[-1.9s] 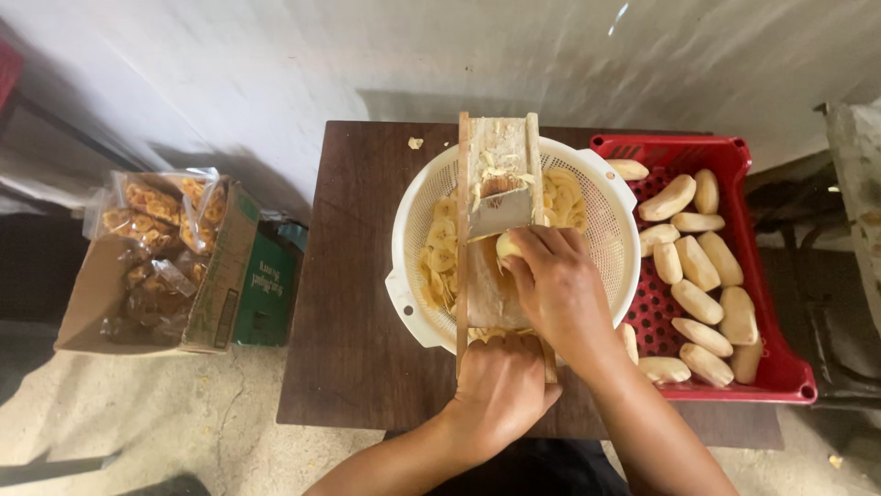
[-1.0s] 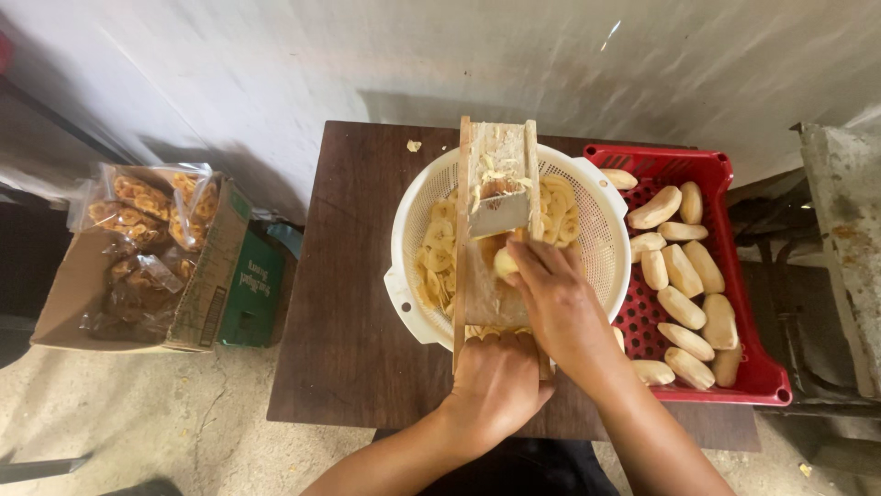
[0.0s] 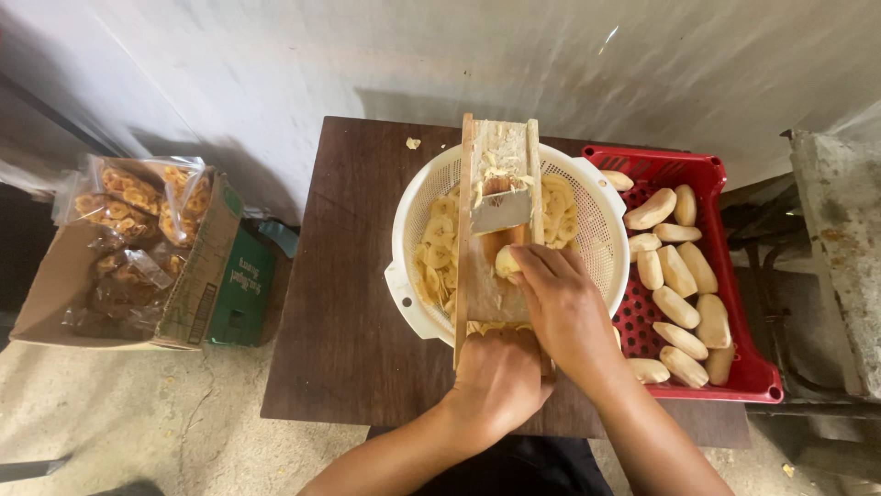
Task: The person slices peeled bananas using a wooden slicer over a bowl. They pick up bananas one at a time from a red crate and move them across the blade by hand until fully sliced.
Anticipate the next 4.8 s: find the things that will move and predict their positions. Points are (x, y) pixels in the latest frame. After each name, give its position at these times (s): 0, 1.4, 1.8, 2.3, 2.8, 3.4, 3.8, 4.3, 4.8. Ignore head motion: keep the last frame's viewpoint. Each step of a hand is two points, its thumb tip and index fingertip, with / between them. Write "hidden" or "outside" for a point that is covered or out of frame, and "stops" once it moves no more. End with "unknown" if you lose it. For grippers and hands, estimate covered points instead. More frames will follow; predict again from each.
peeled banana piece: (508, 262) (497, 187) (510, 260) (502, 187) (508, 264) (502, 199) (509, 267) (506, 199) (514, 242)
right hand: (519, 279)/(516, 248) (504, 196)/(500, 172) (517, 274)/(519, 248) (509, 195)/(508, 174) (518, 278)/(519, 253) (509, 202)/(510, 181) (518, 278)/(520, 253) (513, 205)/(514, 186) (522, 252)/(524, 234)

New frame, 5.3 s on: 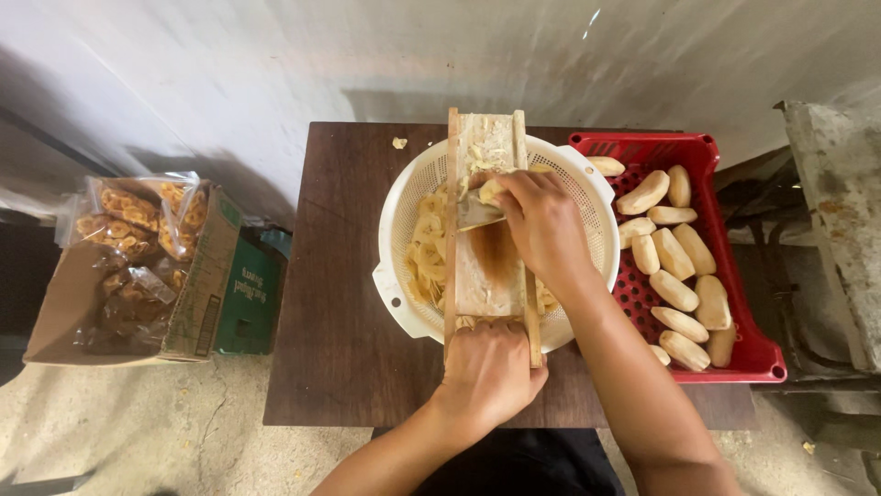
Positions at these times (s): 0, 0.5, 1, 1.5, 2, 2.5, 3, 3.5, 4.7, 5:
peeled banana piece: (491, 193) (496, 232) (502, 211) (503, 222) (507, 221) (503, 196) (501, 251) (499, 181) (497, 169) (498, 243)
left hand: (539, 363)/(517, 352) (540, 367)/(513, 344) (543, 364)/(514, 347) (543, 370)/(513, 345) (543, 368)/(517, 348) (536, 364)/(514, 345) (540, 369)/(515, 348) (535, 366)/(509, 342) (535, 367)/(507, 351) (555, 371)/(508, 356)
right hand: (502, 197)/(499, 179) (503, 241)/(504, 222) (514, 216)/(510, 207) (509, 227)/(513, 216) (520, 228)/(524, 212) (509, 204)/(512, 198) (509, 257)/(512, 244) (504, 188)/(506, 185) (504, 173)/(508, 171) (507, 254)/(512, 240)

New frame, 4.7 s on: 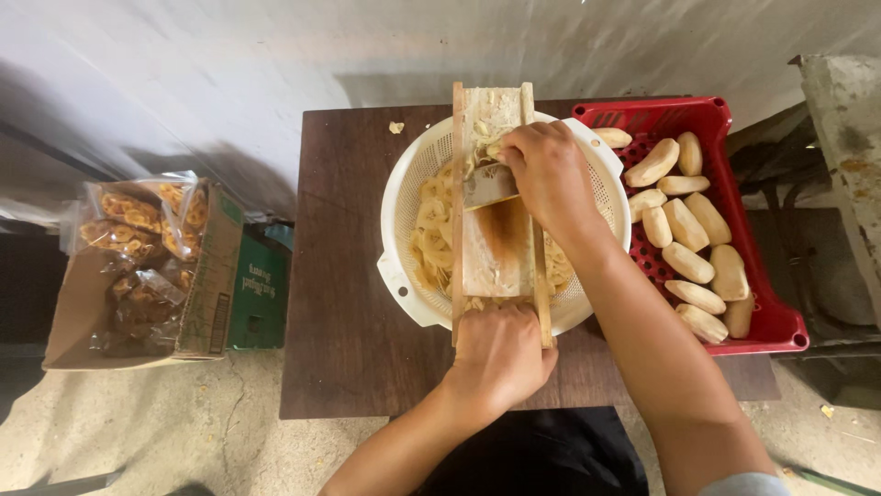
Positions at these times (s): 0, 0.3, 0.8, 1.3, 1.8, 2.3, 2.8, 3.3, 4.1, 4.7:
peeled banana piece: (497, 150) (502, 227) (485, 162) (495, 216) (496, 218) (488, 163) (485, 203) (499, 217) (494, 210) (496, 209)
left hand: (548, 351)/(519, 336) (569, 354)/(520, 341) (556, 337)/(524, 334) (553, 342)/(524, 336) (557, 349)/(530, 341) (555, 340)/(523, 337) (555, 338)/(524, 335) (554, 336)/(522, 334) (548, 341)/(520, 335) (547, 339)/(519, 333)
right hand: (504, 154)/(508, 151) (513, 238)/(516, 223) (490, 164)/(492, 161) (499, 214)/(500, 206) (510, 222)/(504, 219) (495, 165)/(500, 162) (489, 203)/(491, 193) (515, 229)/(503, 208) (504, 218)/(502, 198) (509, 220)/(500, 201)

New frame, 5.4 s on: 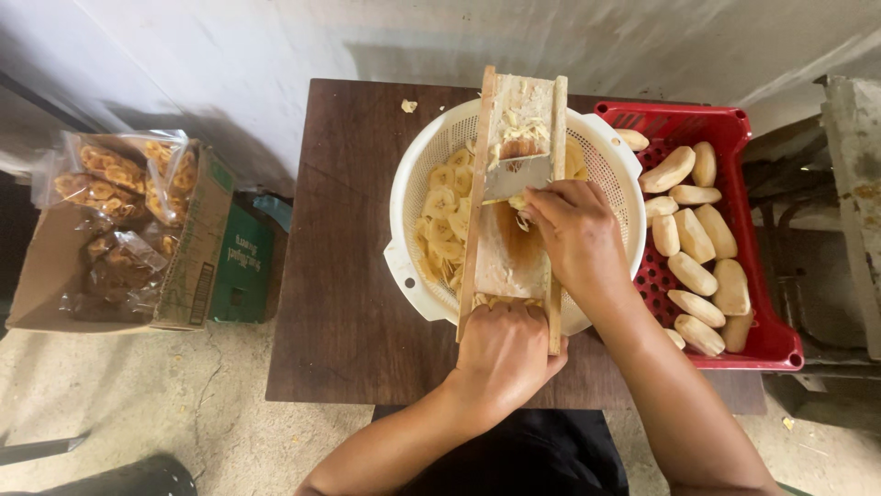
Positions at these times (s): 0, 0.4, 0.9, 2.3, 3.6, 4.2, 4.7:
peeled banana piece: (520, 201) (529, 215) (525, 214) (519, 163) (521, 167) (527, 225) (523, 209)
right hand: (529, 212)/(528, 192) (535, 233)/(537, 209) (529, 235)/(532, 205) (533, 187)/(531, 159) (525, 174)/(528, 159) (532, 240)/(532, 216) (522, 210)/(527, 193)

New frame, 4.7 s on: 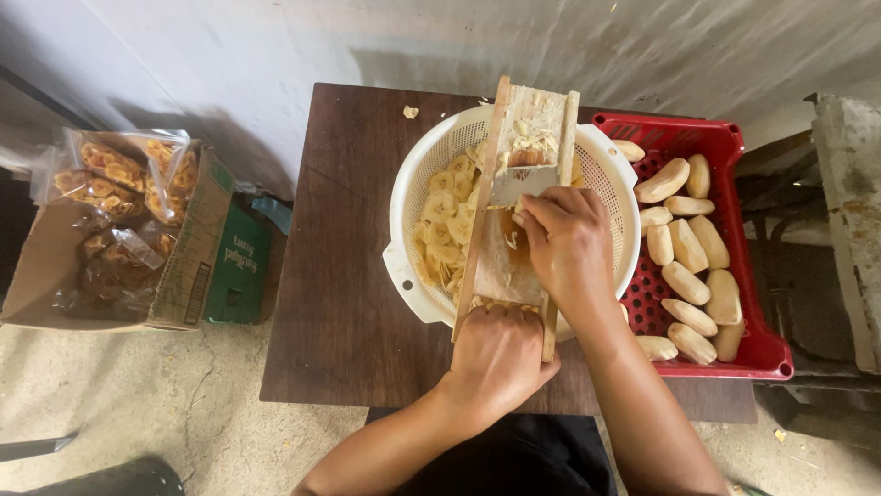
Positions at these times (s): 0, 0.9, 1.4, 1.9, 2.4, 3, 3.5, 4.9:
peeled banana piece: (522, 215) (526, 239) (525, 212) (525, 205) (523, 202) (516, 182) (537, 228) (522, 194)
right hand: (521, 216)/(526, 200) (529, 255)/(538, 237) (530, 219)/(530, 206) (517, 207)/(527, 193) (513, 205)/(528, 196) (515, 191)/(520, 166) (541, 237)/(546, 216) (517, 203)/(524, 189)

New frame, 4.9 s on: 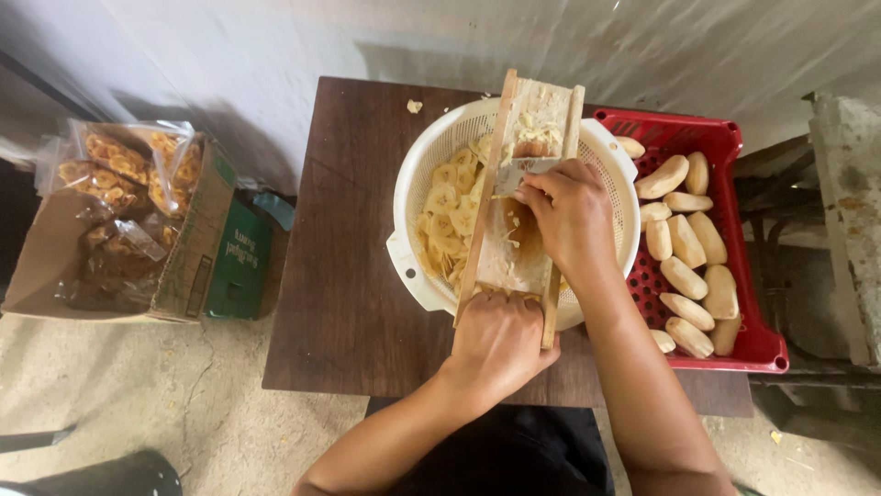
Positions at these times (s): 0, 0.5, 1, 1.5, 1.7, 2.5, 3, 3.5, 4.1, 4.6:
right hand: (522, 193)/(529, 179) (527, 190)/(531, 171) (531, 204)/(530, 179) (545, 199)/(539, 175) (539, 190)/(545, 173) (519, 201)/(525, 187) (516, 193)/(530, 190) (521, 192)/(526, 181) (515, 191)/(522, 182) (518, 177)/(524, 172)

